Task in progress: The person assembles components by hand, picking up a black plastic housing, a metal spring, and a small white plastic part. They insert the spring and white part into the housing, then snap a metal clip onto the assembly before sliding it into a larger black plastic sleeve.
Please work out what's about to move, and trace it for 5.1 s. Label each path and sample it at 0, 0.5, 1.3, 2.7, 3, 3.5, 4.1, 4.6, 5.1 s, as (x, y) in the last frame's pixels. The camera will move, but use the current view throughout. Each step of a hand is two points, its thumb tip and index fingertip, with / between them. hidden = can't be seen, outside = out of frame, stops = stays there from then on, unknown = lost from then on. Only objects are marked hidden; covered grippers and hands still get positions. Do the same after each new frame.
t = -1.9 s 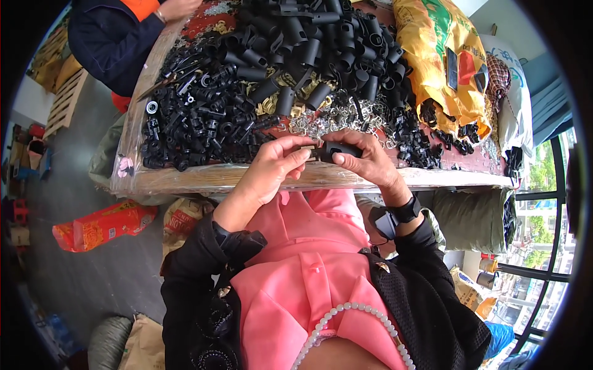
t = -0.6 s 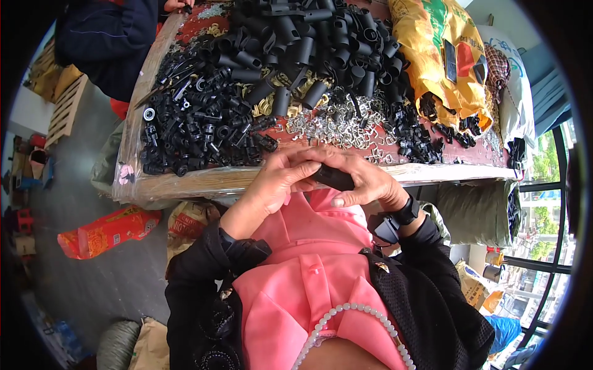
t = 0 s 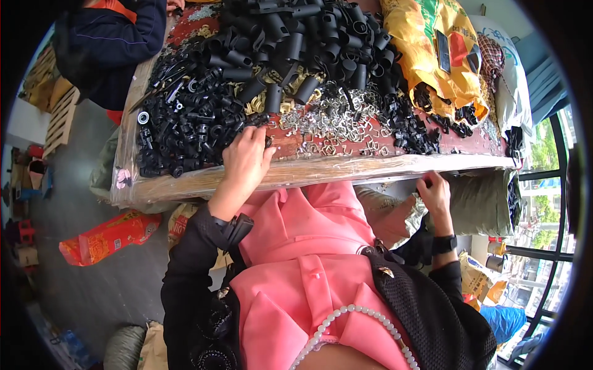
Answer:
black plastic housing with stem: (265, 142) (268, 140) (257, 140) (290, 165) (293, 158) (289, 150) (291, 147) (293, 142) (291, 140)
silver metal spring clip: hidden hidden hidden (295, 162) (295, 162) (290, 154) (293, 149) (295, 146) (293, 144)
silver metal spring clip: hidden hidden hidden hidden hidden hidden (335, 134) (310, 143) (306, 145)
left hand: (270, 148)/(263, 128) (264, 139)/(264, 137) (256, 148)/(261, 137) (286, 160)/(296, 159) (282, 160)/(292, 157) (280, 152)/(291, 151) (282, 149)/(291, 148) (284, 145)/(290, 143) (280, 143)/(289, 139)
right hand: (420, 183)/(424, 181) (383, 162)/(383, 158) (301, 151)/(286, 141) (297, 168)/(297, 163) (307, 159)/(306, 150) (337, 126)/(341, 124) (336, 123)/(334, 130) (315, 141)/(313, 148) (311, 146)/(312, 153)

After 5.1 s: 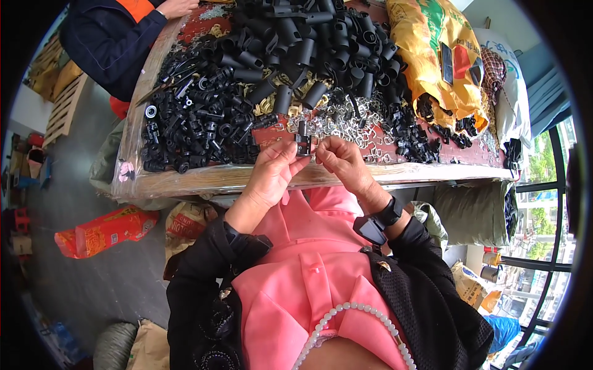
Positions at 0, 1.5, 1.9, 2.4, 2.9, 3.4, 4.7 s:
black plastic housing with stem: (302, 142) (313, 157) (314, 160) (301, 153) (279, 142) (292, 139) (287, 136)
silver metal spring clip: (314, 148) (314, 164) (315, 167) (303, 157) (281, 145) hidden hidden
left hand: (290, 144)/(298, 141) (300, 160)/(310, 154) (305, 163)/(314, 158) (293, 159)/(299, 153) (274, 148)/(278, 145) (285, 147)/(289, 143) (283, 144)/(286, 140)
right hand: (320, 149)/(319, 156) (324, 165)/(327, 161) (324, 170)/(326, 164) (312, 160)/(315, 155) (297, 116)/(297, 107) (311, 130)/(312, 131) (313, 134)/(313, 138)

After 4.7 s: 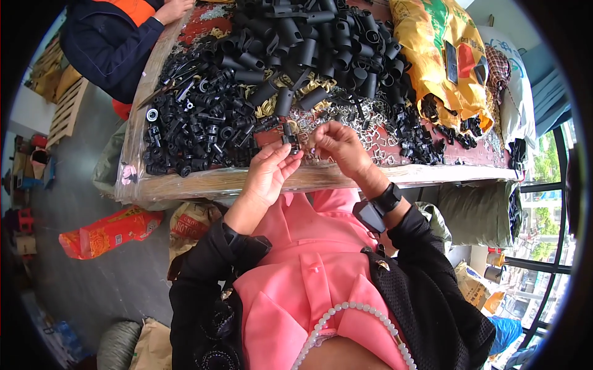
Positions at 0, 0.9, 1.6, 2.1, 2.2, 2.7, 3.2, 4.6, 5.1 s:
black plastic housing with stem: (289, 139) (307, 154) (302, 151) (306, 149) (309, 149) (314, 153) (302, 153) (307, 143) (312, 148)
black plastic sleeve with loop: (312, 98) (312, 98) (312, 98) (312, 98) (312, 98) (312, 98) (312, 98) (329, 136) (329, 143)
small brass-colored clip: (310, 145) (306, 157) (303, 156) (308, 153) (311, 154) (305, 156) (300, 157) hidden hidden
small black plastic button: hidden hidden hidden (326, 138) (323, 145) (317, 156) (304, 157) hidden hidden
left hand: (285, 147)/(288, 143) (296, 157)/(304, 152) (297, 154)/(304, 153) (301, 154)/(306, 150) (303, 154)/(308, 150) (307, 156)/(312, 152) (296, 152)/(305, 155) (296, 147)/(303, 141) (301, 150)/(308, 143)
right hand: (315, 137)/(316, 140) (315, 148)/(313, 142) (335, 120)/(341, 112) (332, 138)/(330, 133) (330, 144)/(325, 135) (318, 161)/(319, 147) (320, 125)/(319, 112) (323, 141)/(322, 127) (323, 143)/(324, 132)

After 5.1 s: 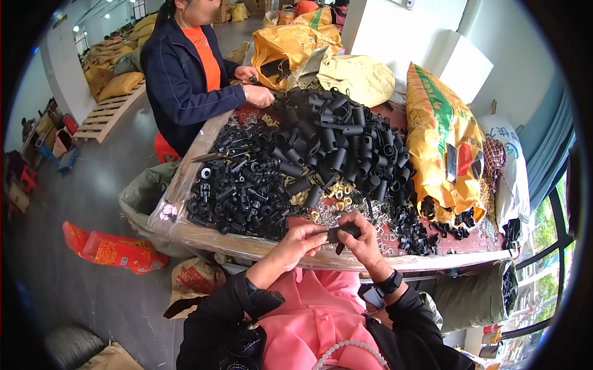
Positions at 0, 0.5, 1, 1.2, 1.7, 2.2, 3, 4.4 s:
black plastic housing with stem: (332, 236) (331, 237) (322, 240) (319, 242) (326, 245) (335, 249) (332, 258) hidden
black plastic sleeve with loop: (347, 232) (347, 238) (338, 243) (333, 247) (340, 256) (345, 256) (348, 267) (343, 252)
left hand: (324, 236)/(329, 232) (326, 236)/(330, 232) (321, 234)/(326, 232) (318, 232)/(323, 232) (327, 239)/(330, 237) (328, 232)/(335, 236) (326, 222)/(333, 223) (333, 240)/(332, 243)
right hand: (341, 233)/(343, 225) (341, 238)/(344, 228) (333, 244)/(336, 225) (331, 257)/(334, 229) (342, 279)/(331, 234) (350, 280)/(335, 232) (374, 265)/(330, 245) (343, 258)/(338, 245)

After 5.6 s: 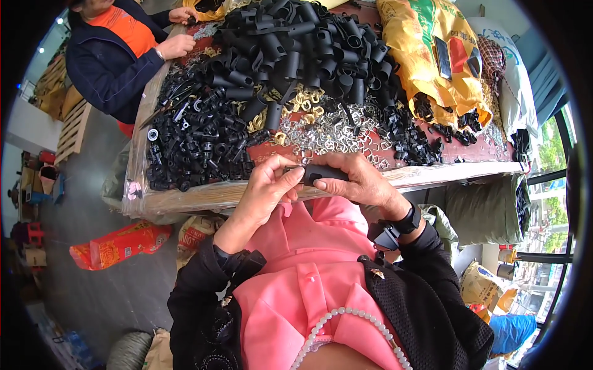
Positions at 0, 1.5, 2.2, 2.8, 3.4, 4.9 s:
black plastic sleeve with loop: (324, 176) (325, 186) (328, 187) (316, 175) (316, 180) (285, 198)
left hand: (299, 170)/(298, 170) (305, 180)/(308, 184) (306, 181)/(307, 184) (287, 172)/(287, 171) (294, 176)/(297, 175) (273, 156)/(300, 155)
right hand: (319, 187)/(314, 167) (320, 194)/(315, 176) (331, 190)/(321, 180) (313, 177)/(304, 164) (311, 183)/(305, 175) (294, 185)/(291, 190)

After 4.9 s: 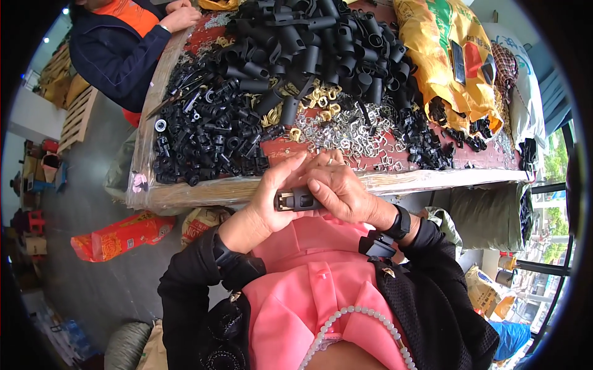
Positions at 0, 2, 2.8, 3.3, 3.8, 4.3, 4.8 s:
black plastic sleeve with loop: (302, 199) (442, 202) hidden hidden hidden hidden hidden
black plastic housing with stem: (273, 132) (281, 132) (273, 154) (277, 168) (305, 174) (290, 171) (299, 172)
silver metal spring clip: hidden hidden (318, 156) (294, 158) hidden hidden hidden
left hand: (293, 154)/(319, 155) (289, 141)/(281, 127) (257, 147)/(260, 145) (264, 166)/(272, 163) (312, 185)/(311, 168) (306, 175)/(303, 170) (314, 173)/(311, 172)
right hand: (314, 186)/(309, 190) (449, 199)/(444, 198) (333, 164)/(327, 157) (308, 163)/(303, 155) (321, 174)/(317, 167) (320, 174)/(316, 167) (325, 177)/(321, 178)

